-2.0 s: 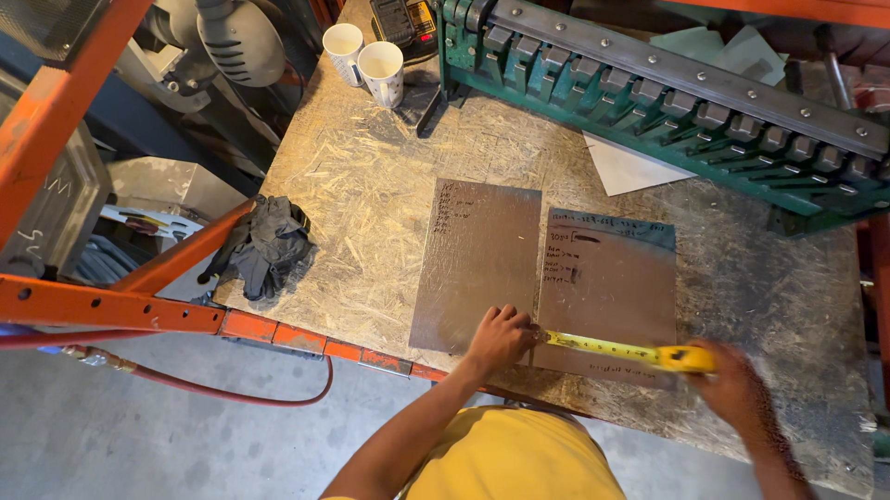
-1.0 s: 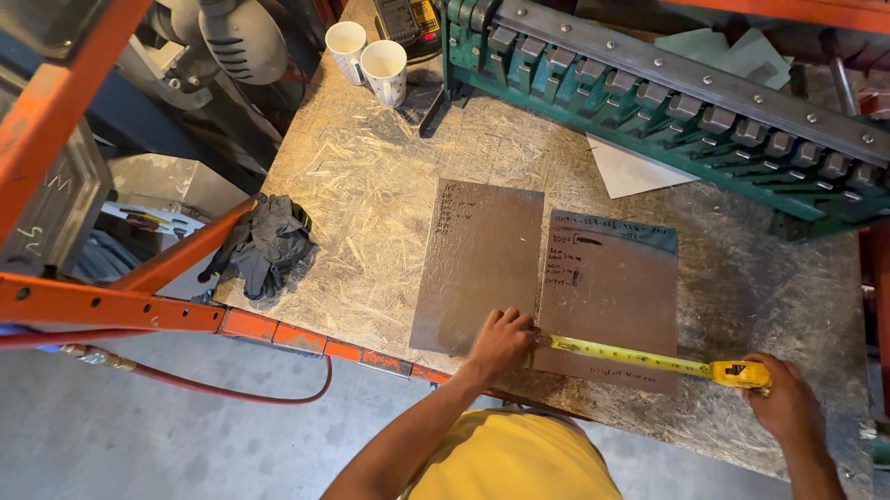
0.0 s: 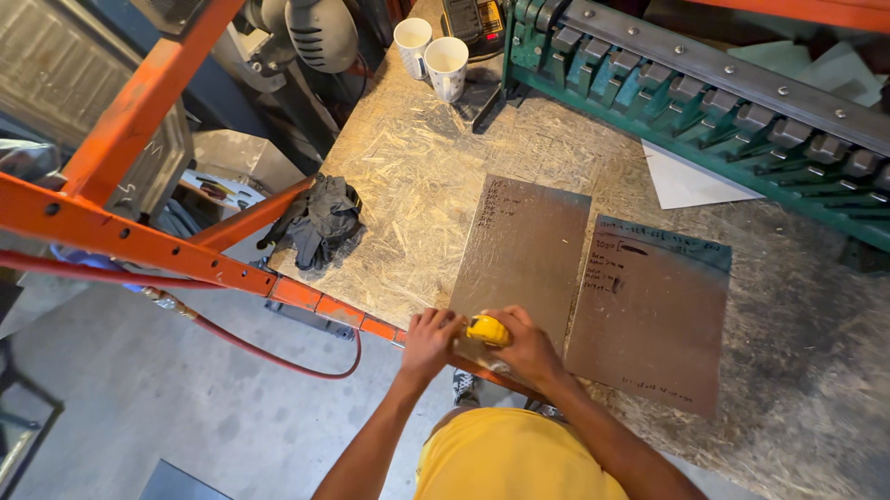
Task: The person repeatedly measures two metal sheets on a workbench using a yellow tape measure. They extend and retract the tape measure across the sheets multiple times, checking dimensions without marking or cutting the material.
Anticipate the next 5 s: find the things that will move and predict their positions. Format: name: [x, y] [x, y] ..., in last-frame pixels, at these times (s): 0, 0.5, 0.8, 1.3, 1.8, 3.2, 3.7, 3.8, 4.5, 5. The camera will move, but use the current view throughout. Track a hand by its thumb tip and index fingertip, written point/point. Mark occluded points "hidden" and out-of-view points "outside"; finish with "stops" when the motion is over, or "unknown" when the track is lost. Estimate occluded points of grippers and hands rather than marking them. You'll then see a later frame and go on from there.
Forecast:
yellow tape measure: [488, 331] [542, 332] [642, 360] [664, 377] [657, 373] [590, 322] stops
left hand: [461, 333]/[464, 322] [444, 322]/[448, 314] [440, 318]/[443, 308] [441, 318]/[446, 307] [440, 318]/[446, 307] [563, 335]/[559, 336] [516, 297]/[513, 268] stops
right hand: [484, 354]/[484, 316] [535, 366]/[525, 324] [646, 378]/[645, 341] [664, 402]/[667, 361] [658, 397]/[661, 356] [607, 319]/[616, 303] [655, 330]/[668, 312] [656, 331]/[670, 311] [659, 331]/[671, 312] [617, 323]/[628, 288]

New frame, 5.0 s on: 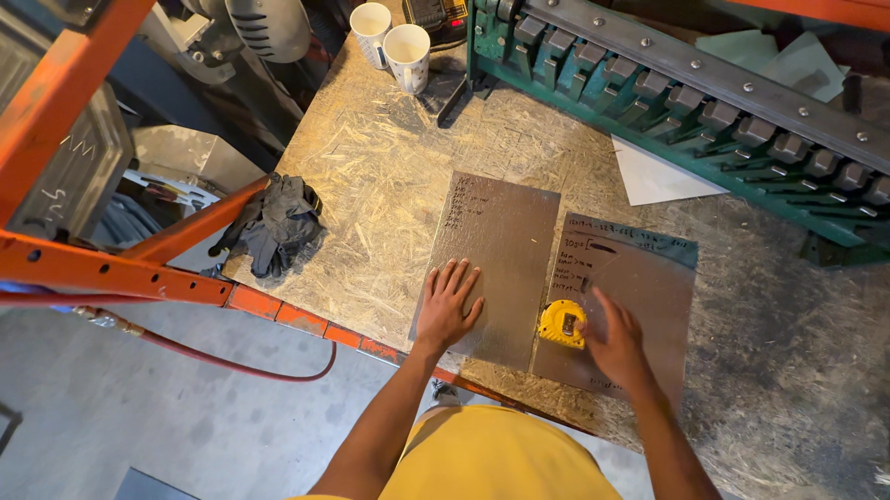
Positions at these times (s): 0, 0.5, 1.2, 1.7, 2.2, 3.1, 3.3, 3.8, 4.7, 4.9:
yellow tape measure: [563, 324] [562, 328] [576, 310] [577, 305] [609, 294] [744, 318] [794, 336] [800, 337] [637, 282] [569, 270]
left hand: [482, 300]/[481, 270] [481, 303]/[479, 272] [554, 323]/[565, 295] [554, 320]/[566, 297] [554, 299]/[558, 284] [552, 265]/[556, 261] [555, 271]/[556, 254] [551, 273]/[551, 254] [558, 277]/[556, 261] [545, 285]/[538, 264]
right hand: [583, 326]/[594, 290] [553, 354]/[567, 307] [568, 334]/[585, 295] [576, 330]/[581, 294] [604, 317]/[614, 280] [738, 336]/[754, 301] [789, 351]/[804, 318] [808, 355]/[813, 320] [640, 304]/[646, 267] [560, 291]/[571, 257]

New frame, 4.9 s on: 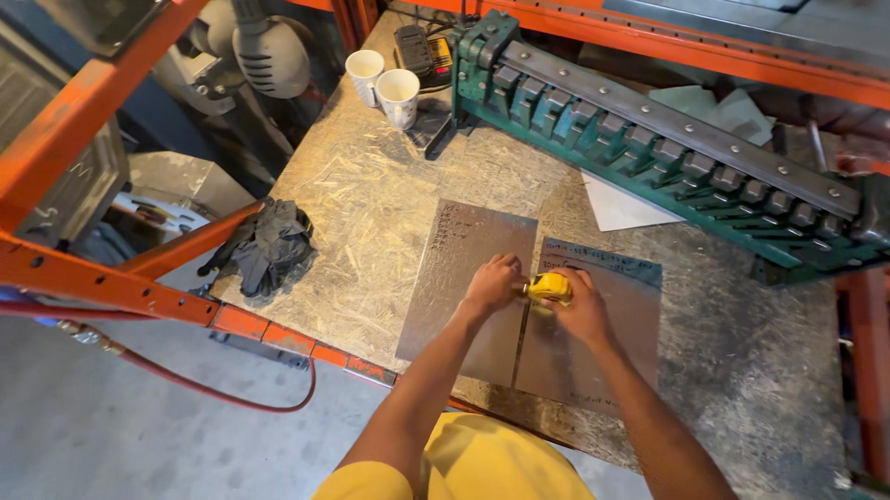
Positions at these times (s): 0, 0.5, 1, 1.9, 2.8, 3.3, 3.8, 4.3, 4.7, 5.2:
yellow tape measure: [549, 286] [462, 252] [536, 256] [658, 297] [700, 320] [701, 317] [688, 317] [481, 313] [418, 326] [538, 354]
left hand: [527, 299]/[521, 280] [422, 261]/[423, 257] [416, 251]/[417, 249] [420, 246]/[413, 249] [422, 243]/[419, 250] [420, 244]/[418, 249] [427, 251]/[427, 250] [461, 321]/[465, 313] [392, 329]/[394, 322] [387, 344]/[395, 318]
right hand: [541, 302]/[551, 270] [457, 272]/[460, 238] [534, 275]/[533, 241] [667, 320]/[681, 288] [712, 340]/[722, 309] [713, 340]/[721, 308] [699, 340]/[706, 304] [484, 334]/[482, 298] [419, 346]/[421, 313] [543, 378]/[545, 341]

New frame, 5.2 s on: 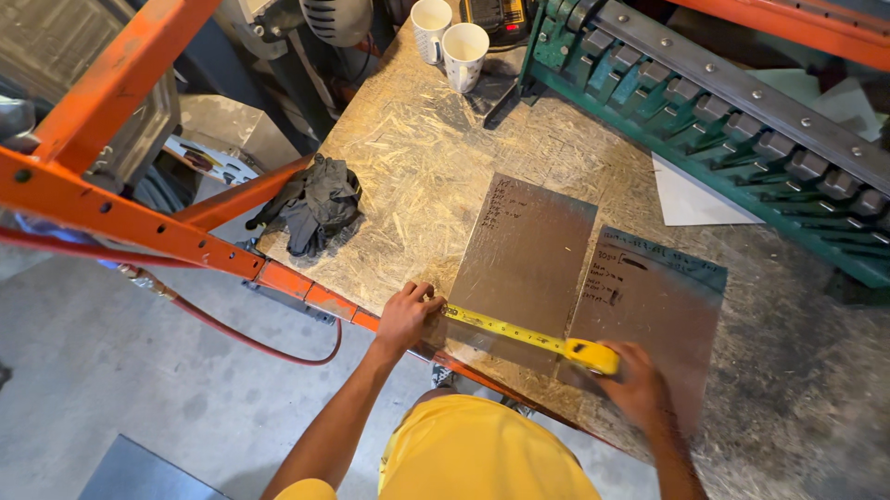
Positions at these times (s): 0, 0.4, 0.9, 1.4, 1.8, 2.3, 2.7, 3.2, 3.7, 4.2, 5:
yellow tape measure: [592, 356] [639, 381] [602, 369] [492, 321] [586, 358] [689, 404] [816, 457] [689, 404] [593, 353] [581, 325] [581, 325]
left hand: [433, 324]/[443, 299] [432, 317]/[441, 300] [435, 315]/[443, 299] [465, 325]/[468, 314] [555, 357]/[555, 350] [556, 359]/[557, 349] [560, 359]/[562, 350] [558, 358]/[565, 348] [554, 351]/[558, 347] [522, 303]/[523, 275] [502, 298]/[503, 268]
right hand: [595, 380]/[600, 342] [637, 405]/[651, 371] [594, 393]/[609, 360] [497, 347]/[500, 312] [582, 380]/[600, 348] [689, 425]/[706, 399] [822, 480]/[835, 447] [693, 429]/[709, 397] [598, 362]/[618, 342] [646, 354]/[674, 335] [648, 358]/[672, 337]

